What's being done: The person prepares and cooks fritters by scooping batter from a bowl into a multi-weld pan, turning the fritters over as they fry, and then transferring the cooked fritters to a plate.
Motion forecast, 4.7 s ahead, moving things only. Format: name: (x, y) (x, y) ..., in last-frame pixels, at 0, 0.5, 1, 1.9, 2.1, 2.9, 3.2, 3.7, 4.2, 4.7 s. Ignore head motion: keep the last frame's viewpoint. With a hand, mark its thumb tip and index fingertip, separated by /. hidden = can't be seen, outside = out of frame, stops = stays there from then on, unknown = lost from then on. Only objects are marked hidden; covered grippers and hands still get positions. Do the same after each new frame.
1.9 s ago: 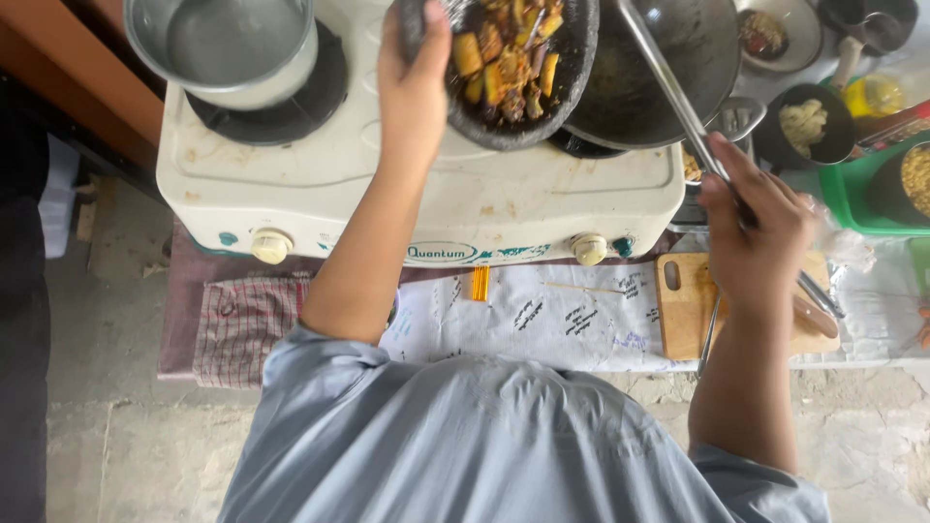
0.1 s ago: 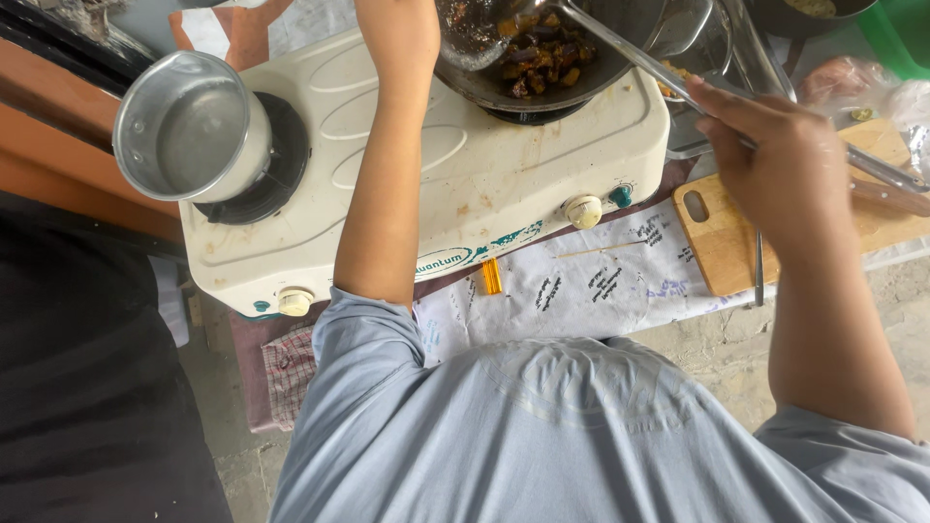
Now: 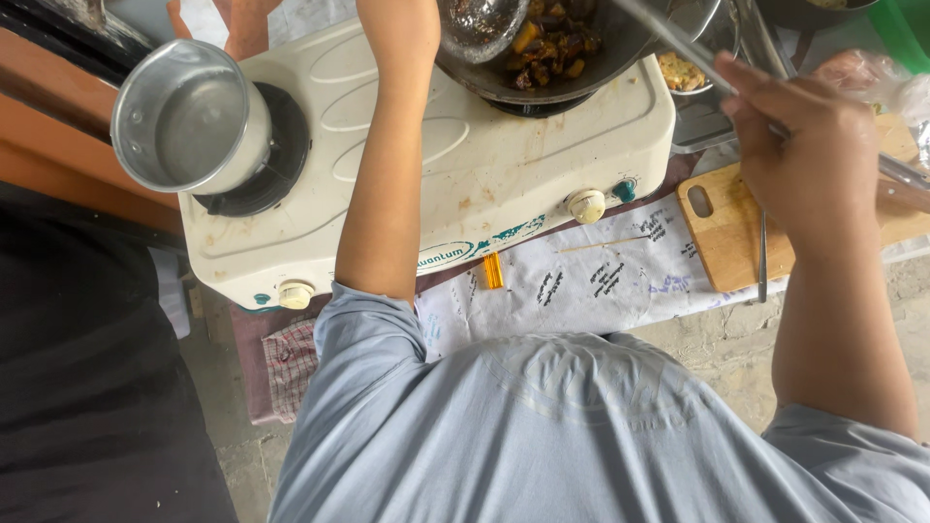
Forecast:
black stone mortar bowl: hidden hidden (489, 14) (478, 19) (472, 23) (368, 77) (353, 179) (445, 250) (507, 262) (515, 268)
long metal spatula: (697, 58) (687, 49) outside (674, 17) (654, 54) (662, 59) (608, 56) (646, 104) (670, 87) (608, 50)
stir-fried eggplant pieces: (552, 48) (547, 50) (550, 45) (550, 45) (550, 45) outside (495, 15) (510, 24) (519, 25) (523, 22)
right hand: (742, 99)/(731, 63) (774, 92)/(767, 57) outside (748, 72)/(721, 44) (741, 100)/(718, 72) (704, 92)/(690, 68) (647, 84)/(630, 55) (681, 130)/(679, 102) (728, 125)/(721, 97) (647, 85)/(637, 54)

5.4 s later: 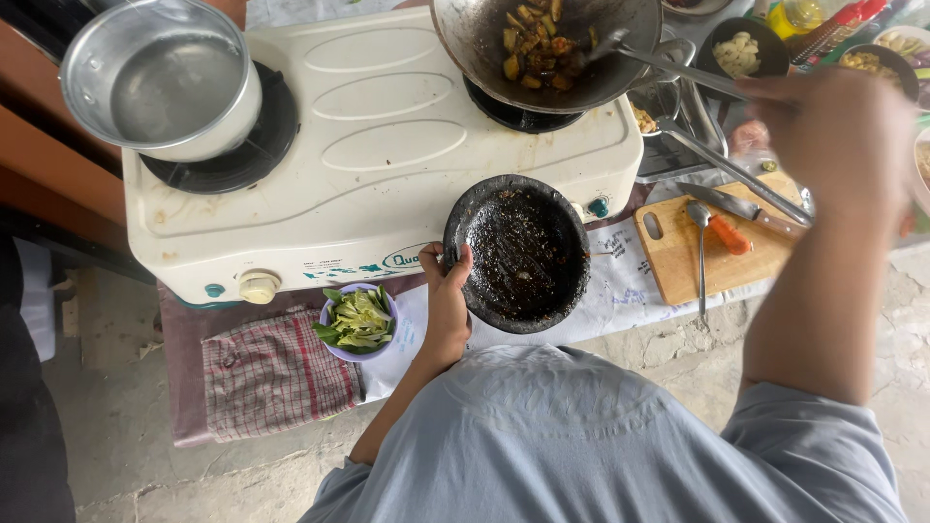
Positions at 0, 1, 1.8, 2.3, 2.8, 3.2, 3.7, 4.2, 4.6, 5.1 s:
black stone mortar bowl: (517, 253) (524, 260) (530, 269) (533, 270) (526, 263) (529, 267) (533, 270) (576, 290) (770, 342) (858, 328)
long metal spatula: (705, 77) (668, 109) (708, 95) (666, 52) (647, 88) (625, 73) (617, 92) (550, 110) stops
stir-fried eggplant pieces: (542, 49) (533, 56) (540, 48) (529, 43) (521, 45) (532, 46) (508, 60) stops
left hand: (464, 250)/(449, 251) (473, 251)/(459, 251) (479, 257)/(463, 255) (482, 260)/(466, 257) (478, 256)/(461, 254) (477, 257)/(462, 254) (480, 257)/(464, 256) (521, 260)/(508, 257) (723, 294)/(705, 282) (806, 290)/(777, 286)
right hand: (757, 112)/(753, 83) (722, 147)/(717, 124) (750, 131)/(747, 113) (693, 93)/(683, 70) (692, 125)/(683, 103) (669, 99)/(662, 76) (643, 129)/(642, 96) (695, 311)/(670, 296) (763, 388)/(751, 365) (869, 367)/(858, 342)

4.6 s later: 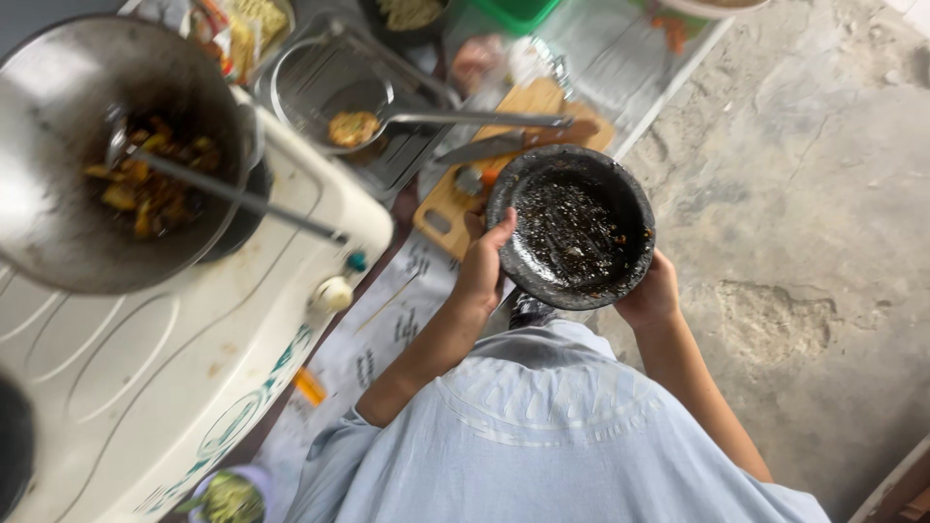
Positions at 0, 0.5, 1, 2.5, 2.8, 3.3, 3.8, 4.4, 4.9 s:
black stone mortar bowl: (571, 227) (698, 94) (672, 23) (522, 107) stops
white oval plate of fritters: (712, 6) (712, 6) (712, 6) (522, 241) (437, 280) (392, 310) (385, 308) (379, 301) (382, 312)
long-handled wire mesh strainer: (371, 108) (371, 108) (371, 108) (371, 108) (371, 108) (416, 125) (419, 132) (427, 125) (447, 135)
left hand: (505, 209)/(495, 202) (627, 96)/(612, 104) (641, 43)/(588, 50) (416, 325)/(427, 292) (363, 359)/(366, 331) (347, 391)/(351, 367) (383, 372)/(373, 373) (385, 368)/(367, 369) (381, 350)/(358, 352)
right hand: (635, 240)/(610, 227) (741, 119)/(715, 102) (714, 65)/(697, 50) (583, 229)/(568, 231) (493, 237)/(481, 220) (475, 134)/(477, 119) (481, 164)/(481, 160) (502, 163)/(497, 157) (500, 168)/(505, 173)

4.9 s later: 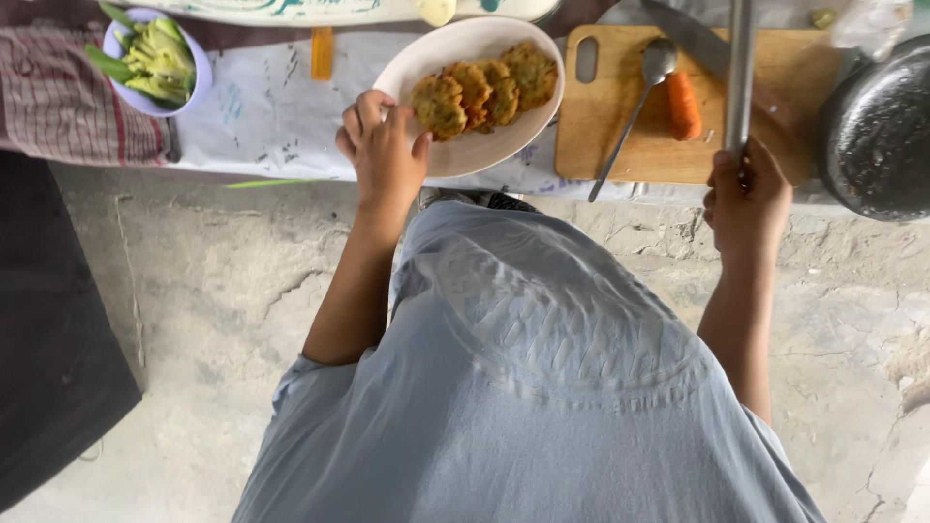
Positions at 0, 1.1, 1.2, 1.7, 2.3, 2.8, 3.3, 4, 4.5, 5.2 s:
white oval plate of fritters: (468, 96) (468, 96) (468, 96) (468, 96) (480, 114) (482, 110) (486, 107) (483, 105) (487, 118) (480, 119)
long-handled wire mesh strainer: (741, 58) (475, 163) (462, 166) (487, 162) (606, 221) (702, 81) (705, 21) (736, 71) hidden hidden
golden fritter: hidden (425, 115) (408, 117) (373, 100) (402, 115) (425, 138) (442, 145) (441, 150) (445, 163) (442, 153)
left hand: (427, 144)/(409, 121) (332, 111)/(324, 86) (317, 105)/(310, 82) (327, 113)/(319, 87) (387, 112)/(374, 80) (383, 117)/(381, 105) (400, 118)/(392, 125) (424, 115)/(427, 89) (443, 108)/(441, 72) (419, 114)/(428, 89)
right hand: (721, 152)/(714, 159) (472, 361)/(500, 352) (461, 361)/(487, 352) (472, 352)/(495, 341) (560, 315)/(577, 295) (696, 104)/(694, 111) (713, 40)/(715, 19) (521, 138)/(517, 126) (542, 138)/(534, 114) (521, 145)/(521, 121)

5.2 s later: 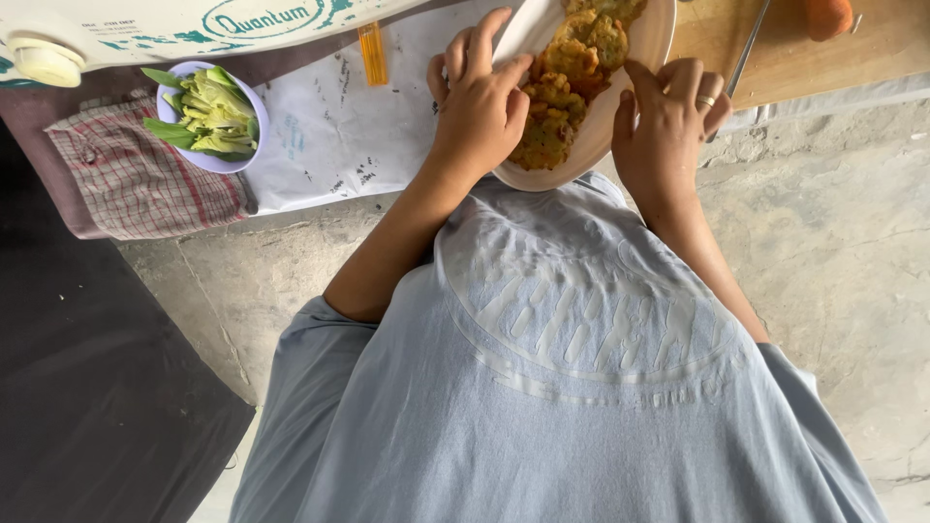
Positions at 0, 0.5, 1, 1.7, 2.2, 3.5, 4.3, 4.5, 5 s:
white oval plate of fritters: (578, 76) (578, 76) (578, 76) (578, 76) (578, 76) (578, 76) (548, 88) (515, 104) (315, 170)
golden fritter: (546, 128) (543, 131) (540, 137) (539, 131) (550, 130) (550, 130) (528, 143) (507, 160) (350, 213)
left hand: (515, 90)/(523, 59) (497, 131)/(502, 123) (498, 134)/(498, 117) (496, 130)/(495, 105) (505, 114)/(505, 84) (546, 80)/(557, 43) (473, 120)/(468, 98) (444, 156)/(435, 131) (280, 250)/(265, 232)
right hand: (638, 99)/(633, 71) (576, 152)/(573, 134) (577, 150)/(581, 139) (583, 141)/(585, 136) (605, 120)/(597, 112) (639, 72)/(646, 56) (605, 123)/(600, 102) (579, 118)/(569, 104) (365, 142)/(353, 127)

